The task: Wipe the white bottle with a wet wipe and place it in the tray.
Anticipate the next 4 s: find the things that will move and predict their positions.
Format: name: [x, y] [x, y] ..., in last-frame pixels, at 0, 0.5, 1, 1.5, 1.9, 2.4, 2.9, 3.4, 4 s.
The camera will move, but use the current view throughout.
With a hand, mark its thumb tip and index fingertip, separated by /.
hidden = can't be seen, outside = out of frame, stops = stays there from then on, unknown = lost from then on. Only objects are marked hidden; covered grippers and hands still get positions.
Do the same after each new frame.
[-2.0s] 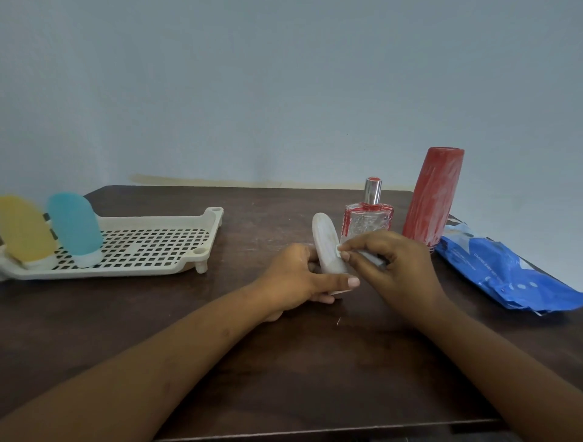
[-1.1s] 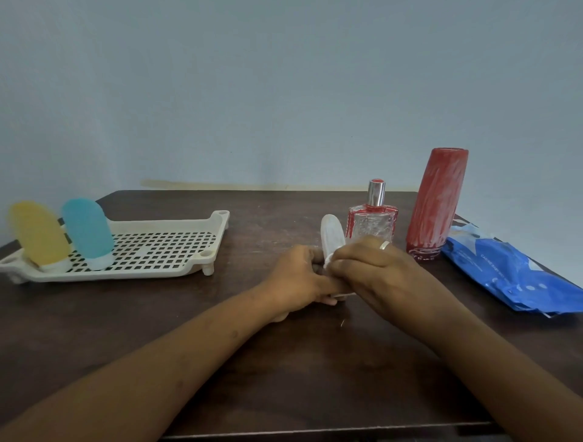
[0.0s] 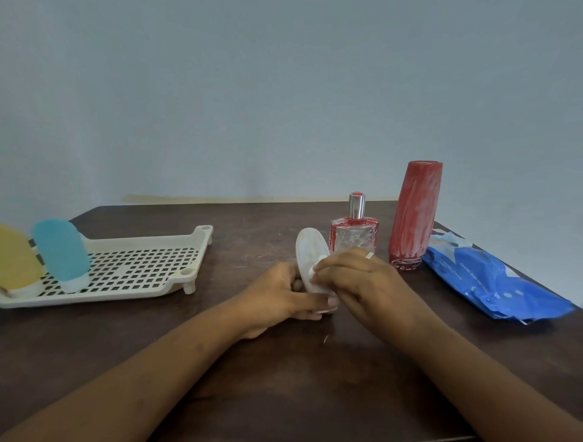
white squeeze bottle: [312, 259] [314, 265] [316, 268] stops
white wet wipe: [314, 271] [323, 269] [338, 265] [339, 255] [343, 254] [346, 254] [349, 255] [352, 254] [340, 266]
right hand: [326, 283]/[312, 280] [333, 277]/[322, 270] [340, 269]/[330, 265] [344, 257]/[332, 251] [348, 253]/[337, 250] [344, 253]/[340, 247] [343, 248]/[344, 249] [344, 251]/[347, 245] [331, 269]/[338, 265]

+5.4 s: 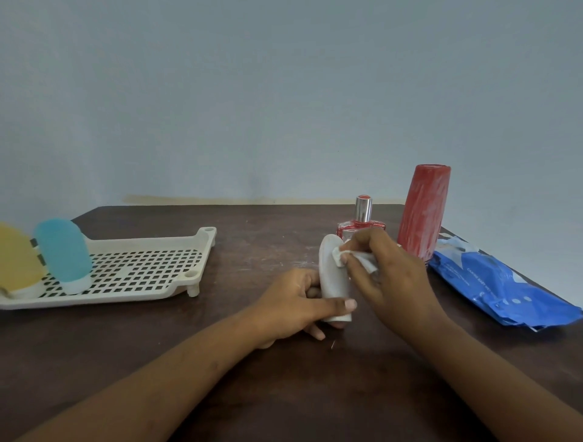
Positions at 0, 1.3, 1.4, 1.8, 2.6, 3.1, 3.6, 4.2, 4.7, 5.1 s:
white squeeze bottle: [333, 274] [322, 246] [321, 246] [329, 268] [326, 267] [317, 266] [326, 267] [303, 242] [293, 230] [293, 228]
white wet wipe: [350, 258] [308, 263] [321, 269] [344, 228] [351, 235] [319, 250] [352, 237] [339, 253] [333, 268] [343, 253]
left hand: [354, 302]/[354, 291] [336, 297]/[336, 288] [339, 299]/[337, 288] [340, 302]/[340, 283] [343, 299]/[342, 285] [334, 295]/[338, 280] [338, 298]/[342, 282] [325, 264]/[325, 253] [311, 256]/[312, 244] [325, 256]/[313, 236]
right hand: [342, 258]/[348, 250] [311, 280]/[308, 278] [316, 277]/[311, 271] [335, 224]/[340, 223] [341, 232]/[337, 222] [326, 260]/[313, 251] [343, 232]/[340, 222] [328, 252]/[324, 245] [318, 263]/[313, 259] [327, 247]/[323, 243]

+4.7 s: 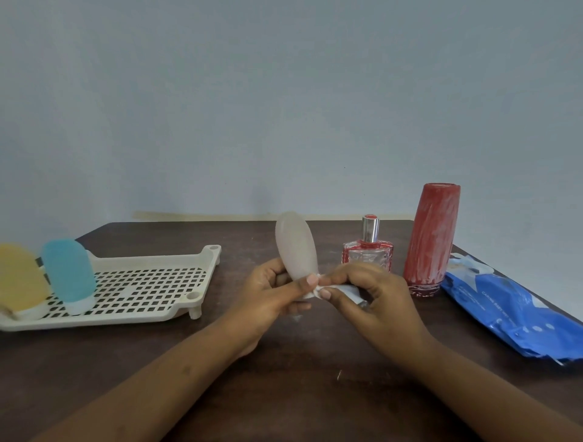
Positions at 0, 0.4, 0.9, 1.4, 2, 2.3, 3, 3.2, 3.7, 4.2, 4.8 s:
white squeeze bottle: [297, 252] [297, 250] [302, 252] [276, 245] [302, 255] [294, 254] [301, 264] [305, 267] [302, 259] [299, 263] [309, 272]
white wet wipe: [339, 293] [349, 277] [342, 313] [355, 276] [344, 316] [335, 305] [330, 314] [327, 317] [343, 281] [329, 291] [337, 297]
left hand: [315, 280]/[317, 265] [330, 279]/[318, 257] [340, 286]/[329, 255] [314, 271]/[302, 242] [334, 293]/[316, 260] [323, 282]/[299, 253] [337, 287]/[299, 268] [331, 277]/[306, 263] [324, 295]/[304, 257] [329, 285]/[309, 257] [332, 294]/[324, 278]
right hand: [322, 287]/[318, 282] [333, 270]/[328, 265] [322, 293]/[304, 285] [349, 260]/[336, 256] [325, 283]/[322, 278] [329, 287]/[326, 279] [330, 270]/[305, 280] [318, 278]/[302, 280] [341, 269]/[335, 254] [325, 274]/[313, 269] [330, 281]/[322, 273]

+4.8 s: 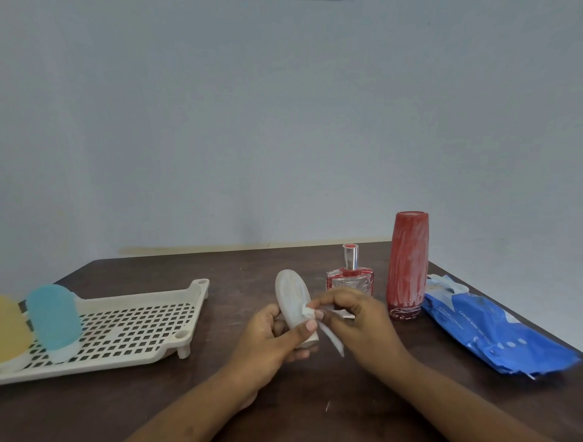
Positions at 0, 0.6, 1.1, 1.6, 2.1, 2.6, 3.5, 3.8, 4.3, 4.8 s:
white squeeze bottle: [294, 303] [290, 298] [294, 304] [293, 305] [310, 323] [319, 325] [312, 323] [308, 322] [302, 314] [320, 326]
white wet wipe: [322, 326] [318, 330] [314, 328] [303, 317] [298, 308] [314, 290] [333, 312] [330, 319] [304, 327] [319, 290]
left hand: [317, 325]/[309, 308] [316, 324]/[305, 304] [321, 332]/[299, 300] [327, 341]/[303, 308] [339, 366]/[323, 324] [341, 366]/[326, 314] [329, 360]/[322, 311] [326, 355]/[317, 304] [320, 354]/[313, 307] [338, 370]/[329, 307]
right hand: [315, 311]/[307, 304] [310, 316]/[301, 310] [309, 319]/[300, 315] [309, 323]/[294, 324] [311, 317]/[293, 304] [328, 292]/[310, 279] [325, 295]/[320, 288] [321, 303]/[312, 295] [308, 327]/[295, 324] [330, 288]/[317, 278]

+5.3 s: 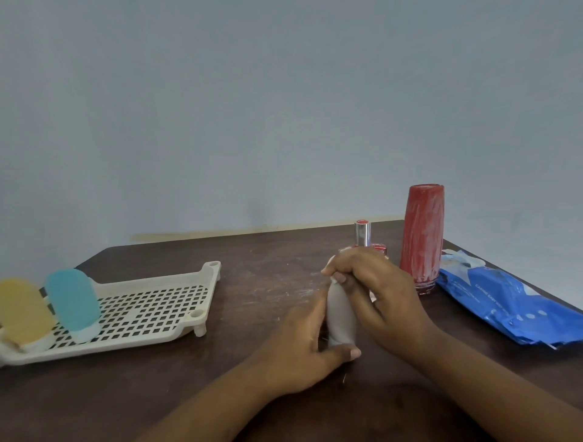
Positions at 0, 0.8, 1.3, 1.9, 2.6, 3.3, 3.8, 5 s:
white squeeze bottle: [340, 312] [334, 296] [310, 277] [335, 297] [301, 275] [298, 273] [315, 289] [332, 277]
white wet wipe: [332, 265] [334, 260] [325, 266] [339, 263] [323, 301] [313, 315] [331, 285] [324, 277]
left hand: [362, 343]/[357, 284] [354, 328]/[339, 275] [338, 306]/[323, 269] [359, 330]/[345, 289] [310, 281]/[318, 276] [284, 264]/[309, 285] [317, 287]/[332, 283] [312, 287]/[308, 251]
right hand: [342, 271]/[325, 270] [345, 262]/[329, 244] [332, 274]/[323, 251] [345, 266]/[333, 254] [322, 288]/[309, 276] [312, 308]/[304, 302] [330, 279]/[320, 269] [321, 310]/[289, 269]

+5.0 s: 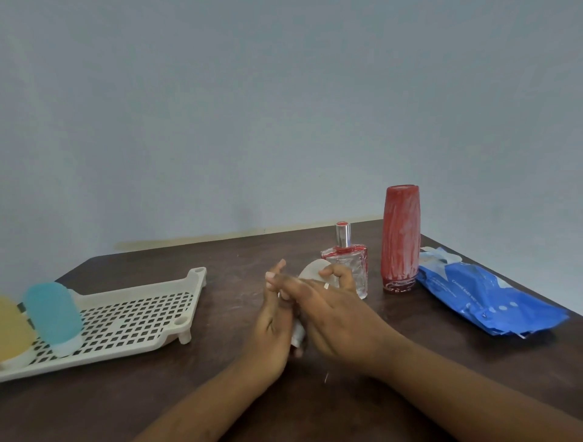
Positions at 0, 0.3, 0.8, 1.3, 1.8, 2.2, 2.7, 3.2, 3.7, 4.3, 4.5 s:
white squeeze bottle: [312, 278] [310, 305] [296, 279] [285, 276] [289, 285] [310, 299] [279, 273] [269, 264] [273, 275] [272, 279] [265, 274]
white wet wipe: [305, 278] [303, 276] [329, 293] [288, 305] [301, 286] [322, 286] [285, 328] [305, 306] [320, 300] [317, 303] [314, 303]
left hand: [291, 289]/[289, 253] [306, 284]/[313, 267] [288, 273]/[302, 268] [276, 270]/[294, 272] [289, 279]/[304, 269] [301, 283]/[324, 290] [266, 266]/[296, 276] [287, 279]/[288, 258] [303, 289]/[295, 261] [306, 286]/[292, 256] [296, 284]/[286, 262]
right hand: [301, 311]/[269, 273] [319, 272]/[300, 265] [330, 262]/[320, 256] [291, 308]/[279, 302] [304, 287]/[294, 280] [322, 270]/[313, 261] [283, 321]/[269, 320] [285, 310]/[300, 283] [300, 295]/[301, 276] [301, 289]/[293, 282] [304, 289]/[298, 282]

